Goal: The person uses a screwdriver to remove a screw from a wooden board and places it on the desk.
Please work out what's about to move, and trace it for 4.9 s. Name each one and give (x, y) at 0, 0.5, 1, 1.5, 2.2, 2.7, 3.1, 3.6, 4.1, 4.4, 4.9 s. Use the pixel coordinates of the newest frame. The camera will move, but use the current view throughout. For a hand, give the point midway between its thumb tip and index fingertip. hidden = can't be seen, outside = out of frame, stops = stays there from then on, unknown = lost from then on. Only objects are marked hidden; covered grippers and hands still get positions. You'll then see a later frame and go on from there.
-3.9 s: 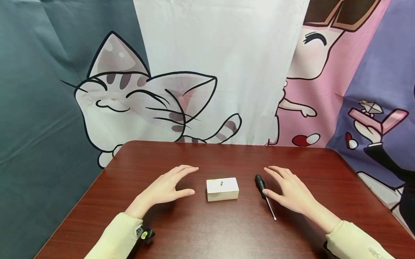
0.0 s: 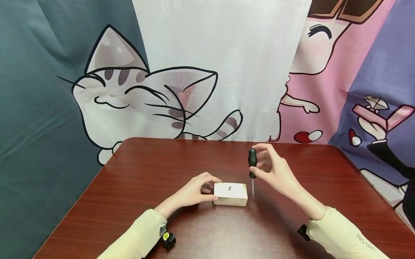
black-handled screwdriver: (252, 169) (245, 165) (241, 165) stops
right hand: (252, 159) (247, 154) (244, 154) (244, 156) (240, 157) (238, 153) (240, 157) stops

